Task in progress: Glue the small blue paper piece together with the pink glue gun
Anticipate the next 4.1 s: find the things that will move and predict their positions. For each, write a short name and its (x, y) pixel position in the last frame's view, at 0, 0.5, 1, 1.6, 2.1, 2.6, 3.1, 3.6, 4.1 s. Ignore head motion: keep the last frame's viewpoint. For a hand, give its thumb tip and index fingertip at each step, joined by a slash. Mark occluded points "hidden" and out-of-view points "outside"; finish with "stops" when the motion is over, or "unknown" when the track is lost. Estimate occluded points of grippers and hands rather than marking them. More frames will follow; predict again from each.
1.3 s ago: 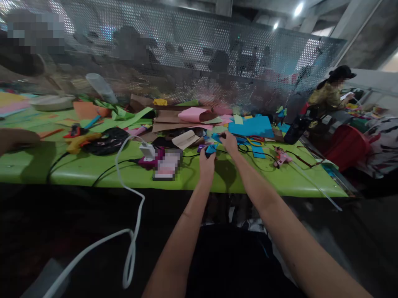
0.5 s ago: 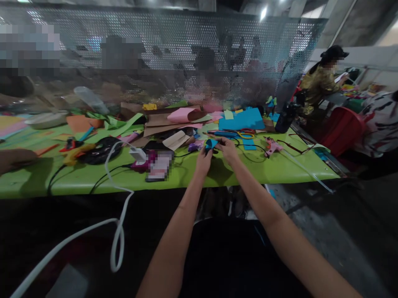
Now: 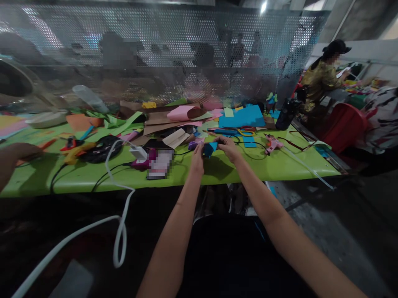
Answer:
small blue paper cone piece: (208, 149) (210, 152) (212, 148) (214, 147) (213, 146) (217, 145) (215, 145) (212, 145) (218, 149)
small folded blue paper piece: (215, 146) (215, 152) (222, 139) (225, 136) (221, 142) (225, 139) (219, 143) (219, 144) (224, 144)
left hand: (204, 143)/(206, 145) (217, 155)/(213, 150) (213, 147)/(208, 140) (212, 147)/(209, 146) (213, 148)/(208, 147) (222, 151)/(218, 141) (217, 143)/(218, 148) (216, 144)/(216, 147) (220, 149)/(218, 148)
right hand: (215, 146)/(214, 144) (217, 151)/(215, 149) (221, 143)/(223, 139) (222, 140)/(226, 137) (219, 143)/(222, 143) (224, 139)/(227, 142) (219, 141)/(220, 143) (216, 146)/(218, 145) (219, 141)/(221, 143)

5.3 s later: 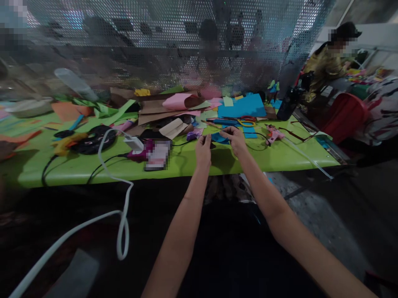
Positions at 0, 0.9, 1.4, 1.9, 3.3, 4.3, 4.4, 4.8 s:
small blue paper cone piece: (215, 137) (215, 137) (215, 137) (214, 137) (206, 138) stops
small folded blue paper piece: (223, 138) (222, 138) (223, 138) (222, 138) (224, 135) (231, 144) stops
left hand: (211, 132)/(211, 137) (210, 134)/(210, 137) (210, 132)/(208, 139) (208, 132)/(207, 139) (201, 134)/(199, 141) (207, 136)/(202, 135) stops
right hand: (218, 132)/(223, 132) (219, 132)/(223, 132) (218, 131)/(223, 132) (218, 132)/(223, 132) (224, 131)/(225, 130) (269, 131)/(275, 139) (268, 132)/(275, 139) (269, 137)/(275, 140)

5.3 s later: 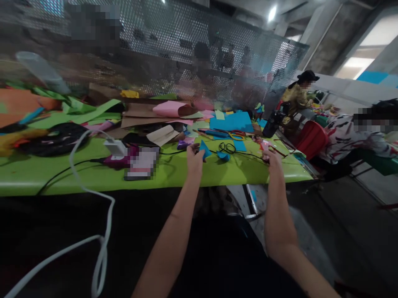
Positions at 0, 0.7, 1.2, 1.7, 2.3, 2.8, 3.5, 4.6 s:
pink glue gun: (266, 149) (247, 143) (231, 146) stops
right hand: (260, 150)/(264, 152) (242, 149)/(241, 150) (229, 153)/(230, 155) (227, 153)/(230, 154) (227, 153)/(229, 155) (227, 152)/(230, 155) (227, 152)/(229, 154) (226, 155)/(228, 156)

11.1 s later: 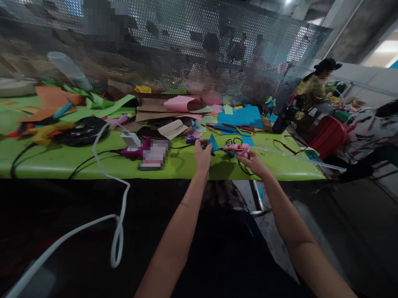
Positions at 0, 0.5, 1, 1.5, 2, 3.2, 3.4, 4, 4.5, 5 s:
pink glue gun: (239, 148) (240, 147) (240, 146) (239, 147) (240, 146) (240, 148) (240, 148) (239, 147) (241, 149) (270, 143)
right hand: (236, 156)/(235, 156) (236, 155)/(239, 158) (235, 154)/(235, 155) (235, 154)/(235, 155) (234, 153)/(237, 156) (236, 156)/(238, 158) (235, 156)/(239, 159) (235, 154)/(238, 158) (235, 156)/(240, 160) (269, 136)/(263, 146)

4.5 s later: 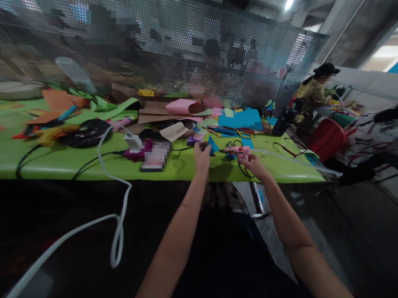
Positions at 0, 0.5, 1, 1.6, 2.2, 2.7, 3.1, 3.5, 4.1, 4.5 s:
small blue paper cone piece: (212, 146) (211, 145) (212, 146) (213, 146) (216, 146) (220, 149) stops
pink glue gun: (241, 151) (270, 145) (266, 150) (269, 151) stops
left hand: (211, 144)/(206, 144) (208, 145)/(204, 143) (210, 144)/(206, 141) (210, 144)/(208, 145) (214, 144)/(209, 146) (218, 147)/(213, 149) stops
right hand: (236, 158)/(241, 163) (270, 139)/(263, 148) (270, 148)/(272, 155) (238, 157)/(238, 156) (229, 149)/(232, 147) (228, 149)/(230, 149) (230, 147)/(230, 147) stops

